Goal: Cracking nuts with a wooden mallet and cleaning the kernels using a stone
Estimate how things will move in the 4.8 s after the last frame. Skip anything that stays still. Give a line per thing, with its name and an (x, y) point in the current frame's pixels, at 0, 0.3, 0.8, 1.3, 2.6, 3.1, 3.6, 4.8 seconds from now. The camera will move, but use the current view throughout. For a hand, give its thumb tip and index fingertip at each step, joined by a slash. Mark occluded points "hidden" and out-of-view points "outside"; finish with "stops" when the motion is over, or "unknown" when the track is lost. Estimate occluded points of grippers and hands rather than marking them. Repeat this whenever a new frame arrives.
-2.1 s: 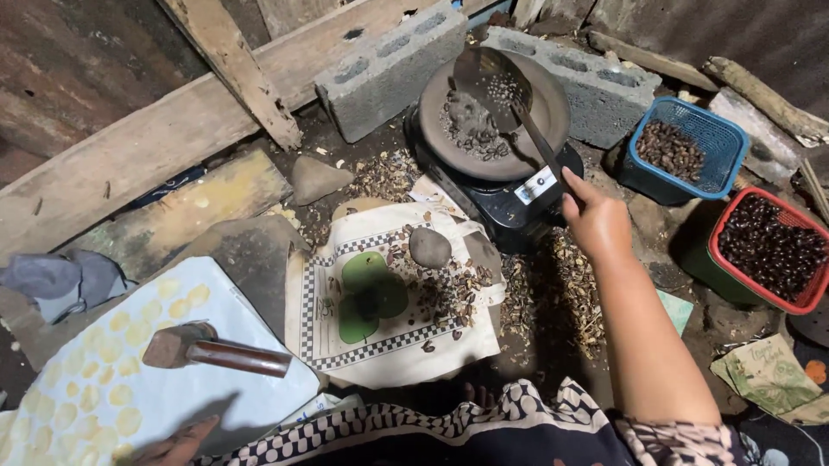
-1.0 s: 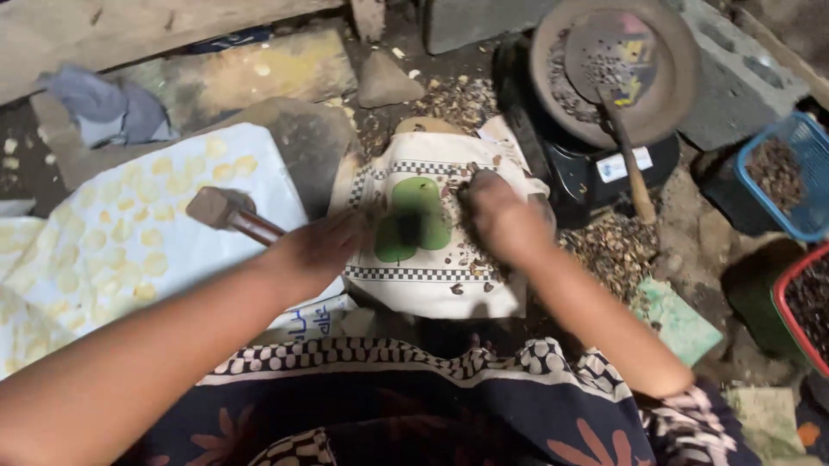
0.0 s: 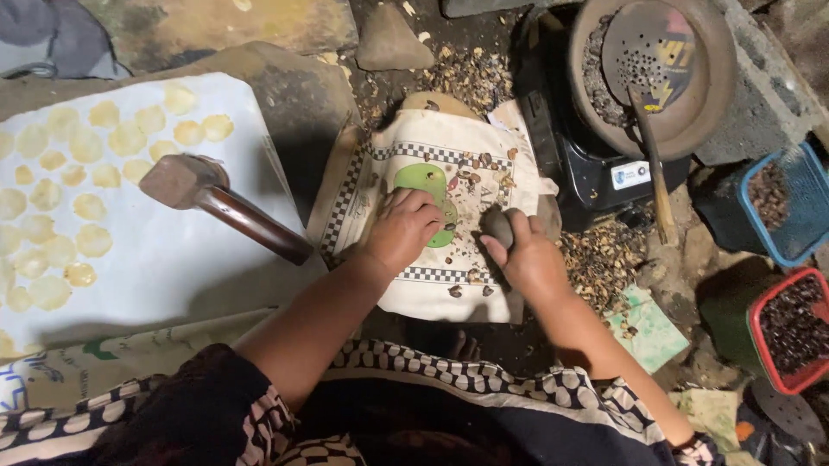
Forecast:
round grey stone: (497, 228) (478, 220) (464, 212) (450, 219) (465, 201) (472, 217) (474, 208) (461, 222)
left hand: (440, 223)/(436, 218) (429, 219)/(435, 202) (433, 221)/(431, 213) (433, 221)/(430, 201) (428, 212)/(437, 203) (444, 220)/(444, 209) (430, 211)/(434, 200) (437, 215)/(437, 208)
right hand: (484, 239)/(506, 213) (473, 237)/(486, 203) (459, 225)/(468, 203) (452, 236)/(458, 203) (464, 209)/(477, 189) (470, 235)/(482, 207) (468, 215)/(483, 194) (464, 244)/(475, 216)

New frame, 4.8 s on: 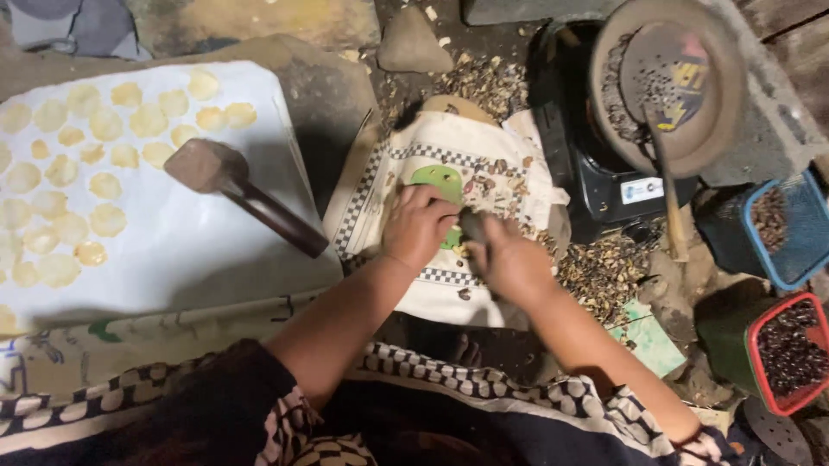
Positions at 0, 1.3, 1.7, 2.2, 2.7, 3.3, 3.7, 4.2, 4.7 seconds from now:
round grey stone: (473, 225) (453, 208) (464, 209) (443, 204) (457, 218) (473, 198) (457, 195) (512, 196) (531, 209)
handful of pale yellow nut kernels: hidden hidden hidden hidden hidden (470, 252) (470, 252) (470, 252) (477, 236)
left hand: (450, 216)/(450, 209) (429, 214)/(428, 195) (430, 214)/(428, 205) (420, 214)/(425, 206) (433, 214)/(444, 182) (440, 234)/(433, 192) (452, 240)/(429, 186) (447, 233)/(451, 220) (452, 224)/(452, 223)
right hand: (475, 246)/(487, 220) (458, 221)/(470, 189) (463, 224)/(477, 203) (448, 224)/(459, 196) (459, 236)/(471, 211) (470, 207)/(485, 182) (461, 213)/(461, 184) (500, 236)/(504, 209) (475, 262)/(467, 253)

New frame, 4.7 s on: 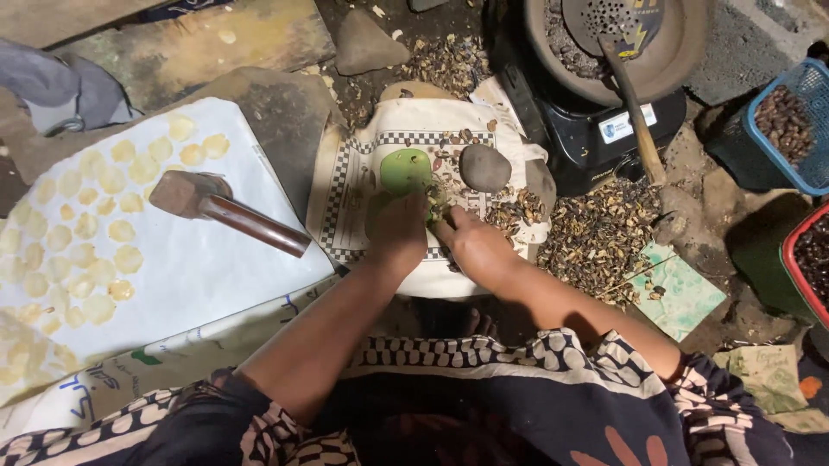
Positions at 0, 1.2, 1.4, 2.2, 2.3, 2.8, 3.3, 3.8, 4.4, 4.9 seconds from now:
mallet with dark brown handle: (223, 210) (223, 210) (223, 210) (223, 210) (223, 210) (223, 210) (223, 210) (223, 210) (223, 210) (255, 204)
handful of pale yellow nut kernels: (438, 210) hidden hidden hidden hidden (411, 238) (417, 234) (426, 236) outside hidden
left hand: (421, 207)/(421, 206) (433, 216)/(441, 211) (426, 227)/(434, 214) (423, 233)/(420, 230) (421, 233)/(420, 230) (417, 211)/(422, 214) (417, 212)/(433, 216) (423, 209)/(446, 208) outside/(19, 106) (236, 181)/(235, 172)
right hand: (451, 237)/(444, 231) (459, 232)/(461, 224) (462, 227)/(463, 223) (438, 212)/(440, 209) (438, 214)/(440, 209) (449, 256)/(442, 251) (451, 241)/(450, 231) (460, 212)/(454, 201) (235, 257)/(239, 230) (236, 220)/(275, 210)

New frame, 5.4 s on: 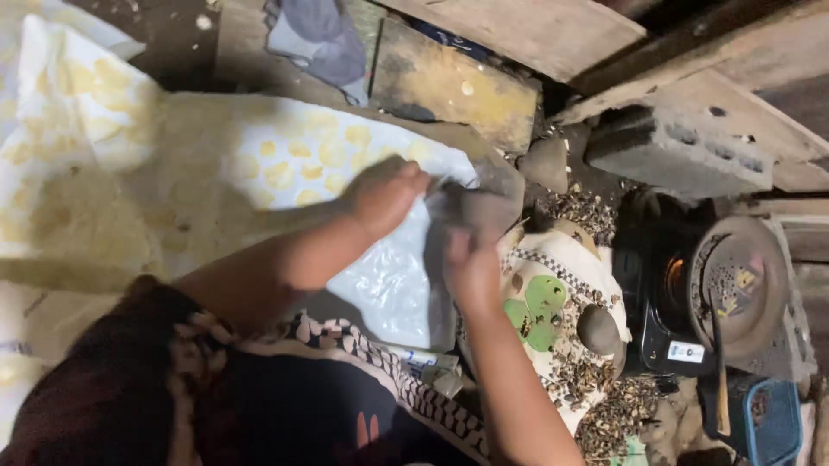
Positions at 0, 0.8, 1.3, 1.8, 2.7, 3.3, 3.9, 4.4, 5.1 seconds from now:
mallet with dark brown handle: (474, 225) (538, 156) (478, 180) (496, 170) (490, 128) (511, 240) (467, 238) (464, 253) (443, 242)
left hand: (418, 187)/(414, 185) (433, 171)/(434, 173) (371, 175)/(370, 155) (409, 161)/(411, 158) (356, 171)/(357, 159) (430, 215)/(436, 210) (363, 189)/(363, 161) (363, 187)/(359, 183) (375, 191)/(367, 152)
right hand: (480, 232)/(490, 243) (497, 176)/(517, 181) (456, 195)/(480, 198) (463, 187)/(480, 192) (458, 155)/(481, 160) (484, 261)/(501, 268) (446, 250)/(473, 252) (447, 259)/(471, 263) (419, 255)/(448, 255)

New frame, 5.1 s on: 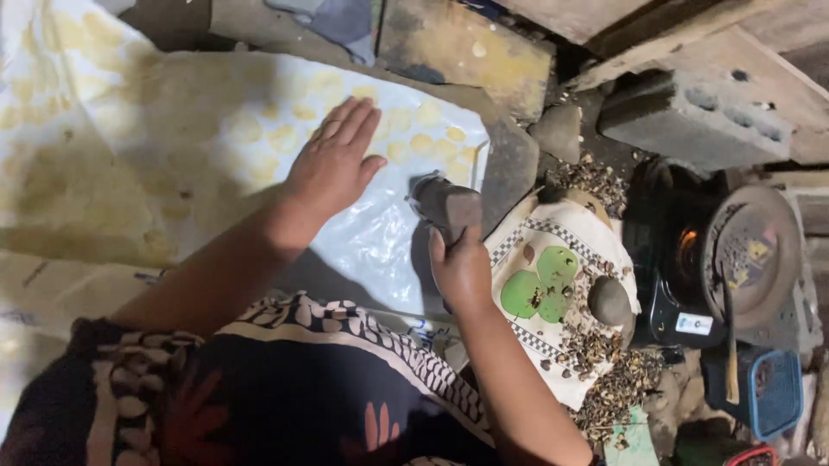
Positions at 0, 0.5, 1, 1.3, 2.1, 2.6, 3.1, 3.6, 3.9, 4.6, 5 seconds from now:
mallet with dark brown handle: (453, 220) (454, 219) (455, 213) (466, 230) (457, 195) (475, 181) (441, 201) (500, 175) (450, 180) (415, 194) (410, 203)
left hand: (387, 163)/(383, 121) (367, 148)/(368, 141) (353, 150)/(361, 139) (373, 150)/(380, 149) (343, 161)/(342, 141) (398, 180)/(394, 182) (372, 169)/(370, 158) (332, 163)/(335, 159) (363, 177)/(370, 168) (314, 153)/(314, 143) (313, 148)/(310, 147)
right hand: (429, 232)/(458, 234) (444, 225)/(460, 243) (441, 225)/(466, 228) (447, 237)/(472, 246) (440, 204)/(474, 195) (456, 198)/(478, 190) (439, 216)/(461, 217) (454, 194)/(474, 199) (430, 205)/(455, 208) (402, 206)/(434, 200) (395, 216)/(424, 220)

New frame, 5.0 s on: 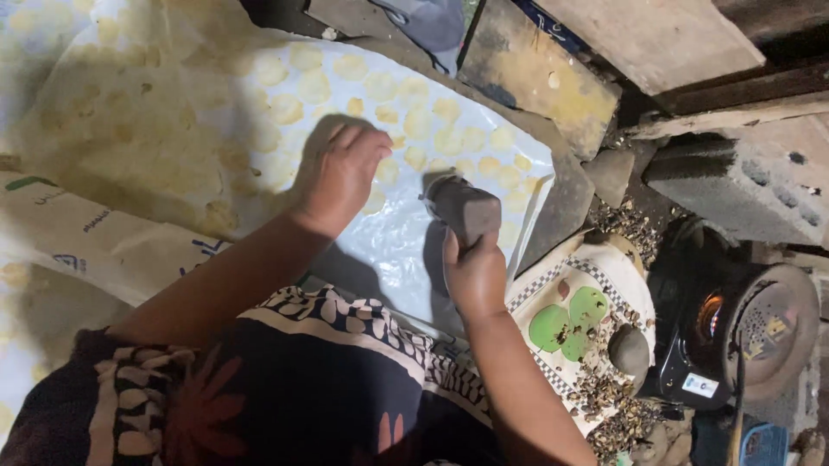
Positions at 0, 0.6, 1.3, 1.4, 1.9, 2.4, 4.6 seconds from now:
perforated metal ladle with wooden handle: (741, 362) (741, 362) (741, 362) (741, 362) (741, 362) (741, 362) (812, 418)
mallet with dark brown handle: (469, 220) (515, 196) (429, 200) (427, 188) (435, 194) (429, 175) (493, 271)
left hand: (391, 149)/(389, 147) (394, 175)/(396, 131) (359, 154)/(351, 111) stops
right hand: (452, 230)/(478, 239) (468, 229)/(485, 226) (415, 213)/(444, 212) (414, 211)/(444, 207) (419, 208)/(450, 205) (415, 203)/(443, 200) (732, 429)/(731, 415)

